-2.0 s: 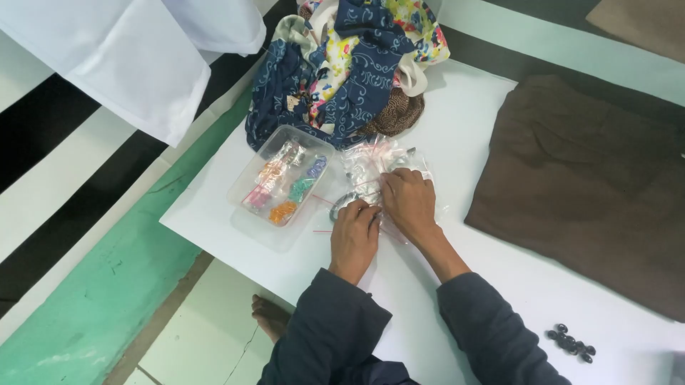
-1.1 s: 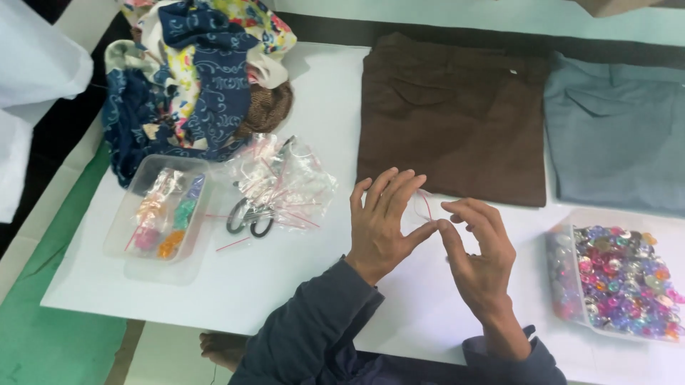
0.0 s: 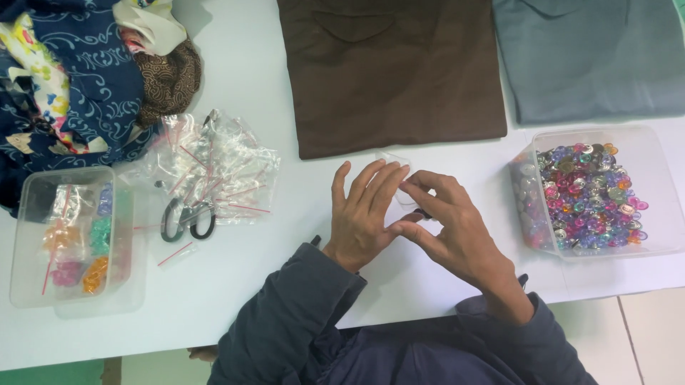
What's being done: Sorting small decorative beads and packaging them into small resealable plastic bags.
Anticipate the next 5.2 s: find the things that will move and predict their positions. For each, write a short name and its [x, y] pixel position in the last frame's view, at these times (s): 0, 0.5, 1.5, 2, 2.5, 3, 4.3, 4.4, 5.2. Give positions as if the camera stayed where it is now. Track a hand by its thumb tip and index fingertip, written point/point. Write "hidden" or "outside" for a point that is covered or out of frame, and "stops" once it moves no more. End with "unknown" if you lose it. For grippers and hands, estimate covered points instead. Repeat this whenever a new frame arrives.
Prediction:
small clear zip bag with red seal: [400, 184] [408, 204] [395, 201] [391, 201] [395, 217] [389, 201] [395, 214] [398, 215] [401, 222]
left hand: [424, 219]/[406, 171] [423, 215]/[415, 182] [421, 215]/[403, 181] [415, 217]/[395, 177] [415, 237]/[407, 194] [409, 223]/[391, 179] [416, 231]/[403, 190] [418, 233]/[406, 190] [419, 239]/[412, 201]
right hand: [385, 225]/[401, 188] [379, 242]/[395, 217] [378, 246]/[389, 206] [445, 204]/[441, 185] [423, 224]/[424, 213] [436, 198]/[435, 189] [438, 198]/[445, 200] [422, 202]/[427, 202] [457, 215]/[451, 201]

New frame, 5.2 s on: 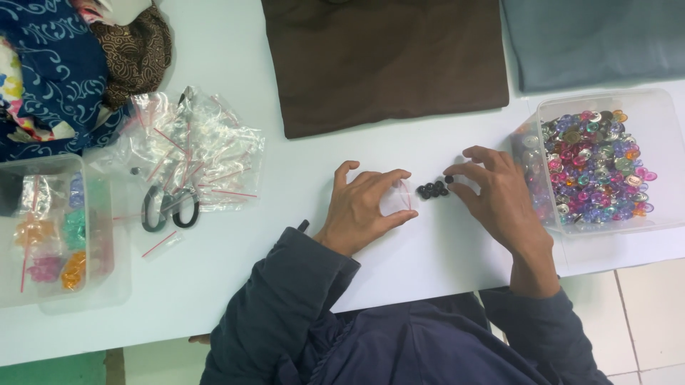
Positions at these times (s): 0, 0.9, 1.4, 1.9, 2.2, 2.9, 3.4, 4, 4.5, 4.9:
small clear zip bag with red seal: [396, 197] [396, 194] [409, 188] [402, 192] [410, 190] [401, 193] [401, 185] [396, 191] [398, 186] [384, 183]
small black bead: hidden hidden hidden hidden hidden hidden hidden hidden [439, 187] [405, 170]
small black bead: hidden hidden hidden hidden hidden hidden [433, 185] [404, 195] hidden hidden
left hand: [415, 214]/[407, 174] [415, 212]/[410, 171] [431, 210]/[424, 163] [422, 211]/[416, 170] [431, 211]/[426, 165] [418, 211]/[411, 169] [424, 206]/[412, 157] [419, 210]/[409, 168] [422, 205]/[405, 156] [413, 204]/[391, 151]
right hand: [455, 187]/[448, 173] [452, 199]/[452, 189] [459, 176]/[454, 164] [452, 186]/[447, 173] [450, 186]/[445, 169] [446, 192]/[446, 181] [442, 189]/[436, 178] [436, 182]/[434, 166] [444, 197]/[444, 185] [433, 169]/[430, 154]

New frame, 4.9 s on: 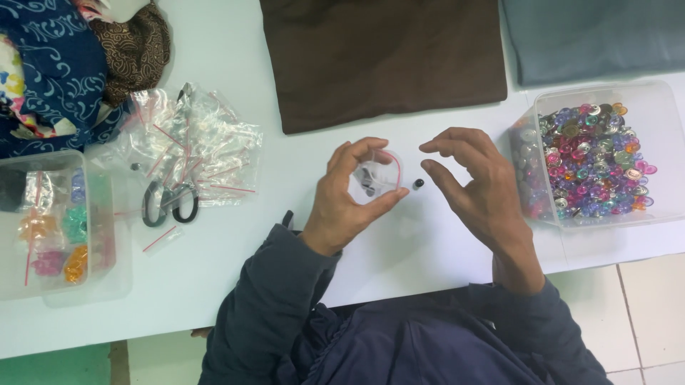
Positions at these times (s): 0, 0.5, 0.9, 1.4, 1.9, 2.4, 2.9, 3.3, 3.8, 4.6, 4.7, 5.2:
small clear zip bag with red seal: [377, 175] [350, 172] [353, 176] [385, 171] [394, 174] [396, 148] [393, 126] [397, 138] [383, 134] [391, 147] [396, 139] [398, 155]
small black bead: [418, 183] [419, 183] [419, 183] [419, 184] [404, 168] hidden hidden hidden hidden hidden hidden hidden
small black bead: [401, 164] [360, 146] [371, 162] hidden hidden hidden hidden hidden hidden hidden hidden hidden
left hand: [405, 196]/[383, 143] [375, 188]/[354, 148] [378, 190]/[361, 150] [411, 187]/[393, 143] [418, 187]/[401, 146] [389, 161]/[394, 144] [379, 144]/[378, 136] [380, 150]/[376, 148] [381, 150]/[377, 154] [386, 159]/[382, 146] [389, 165]/[383, 154] [393, 178]/[384, 169]
right hand: [426, 162]/[423, 147] [365, 152]/[359, 143] [377, 166]/[367, 152] [426, 190]/[420, 177] [411, 170]/[413, 158] [410, 149]/[405, 139] [392, 147]/[391, 146] [392, 152]/[393, 149] [400, 141]/[397, 138] [401, 152]/[402, 150] [400, 154]/[405, 151] [394, 160]/[397, 156]

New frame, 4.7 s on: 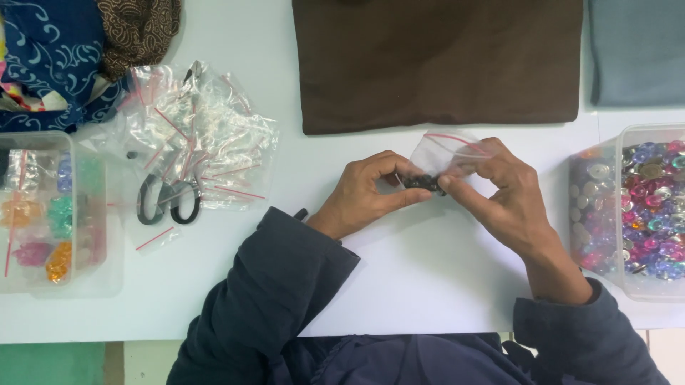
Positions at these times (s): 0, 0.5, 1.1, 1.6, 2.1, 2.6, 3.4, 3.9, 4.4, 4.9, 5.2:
small clear zip bag with red seal: [440, 163] [438, 182] [445, 171] [425, 163] [426, 159] [420, 163] [422, 174] [428, 190] [425, 162] [425, 166] [430, 163]
left hand: [428, 197]/[421, 179] [428, 209]/[418, 195] [430, 208]/[417, 200] [424, 173]/[416, 184] [422, 178]/[419, 169] [414, 162]/[416, 174] [439, 205]/[433, 192] [448, 219]/[428, 210] [432, 188]/[432, 185] [420, 178]/[419, 177] [425, 185]/[422, 185]
right hand: [441, 181]/[447, 177] [433, 188]/[437, 182] [439, 177]/[430, 177] [435, 179]/[436, 176] [445, 170]/[437, 167] [439, 182]/[441, 177] [428, 190]/[427, 180] [432, 190]/[430, 182] [435, 183]/[433, 165] [435, 181]/[438, 183] [430, 186]/[430, 176]

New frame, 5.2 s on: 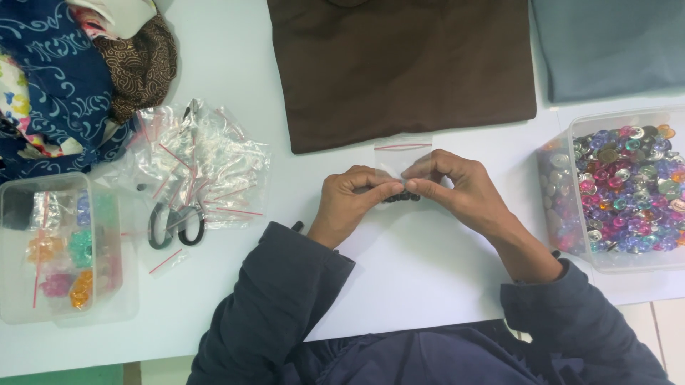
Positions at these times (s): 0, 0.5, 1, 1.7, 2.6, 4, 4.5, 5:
small clear zip bag with red seal: [404, 169] [402, 179] [400, 186] [400, 185] [400, 187] [404, 192] [404, 188] [403, 181]
left hand: [400, 188]/[399, 189] [399, 185]/[395, 185] [401, 185]/[396, 188] [392, 181]/[390, 174] [388, 181]/[387, 180] [391, 186]/[393, 183] stops
right hand: [406, 188]/[406, 180] [407, 186]/[407, 182] [413, 182]/[413, 178] [420, 175]/[416, 167] [422, 174]/[421, 172] [399, 203]/[398, 194] [396, 200]/[399, 198] [402, 195]/[406, 192]

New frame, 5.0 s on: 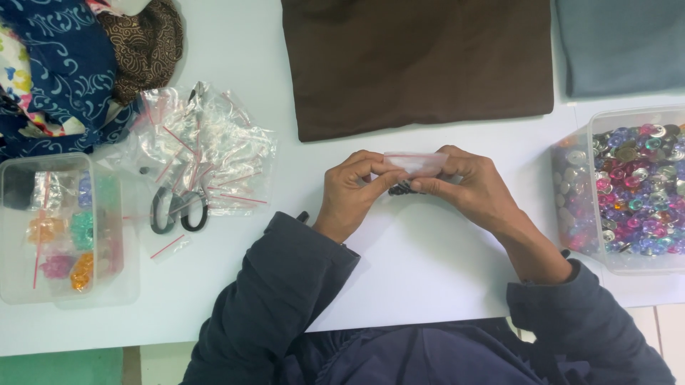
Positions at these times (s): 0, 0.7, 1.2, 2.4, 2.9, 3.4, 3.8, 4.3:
small clear zip bag with red seal: [412, 172] [414, 161] [298, 171] outside [8, 300] [8, 283] [8, 283] hidden
left hand: [404, 175]/[400, 173] [408, 181]/[405, 179] [284, 205]/[287, 198] outside [59, 308]/[23, 310] [74, 285]/[17, 291] [447, 288]/[444, 235] [591, 197]/[596, 159]
right hand: [412, 187]/[415, 183] [412, 182]/[413, 178] [298, 203]/[302, 201] outside outside outside [533, 106]/[530, 43] outside

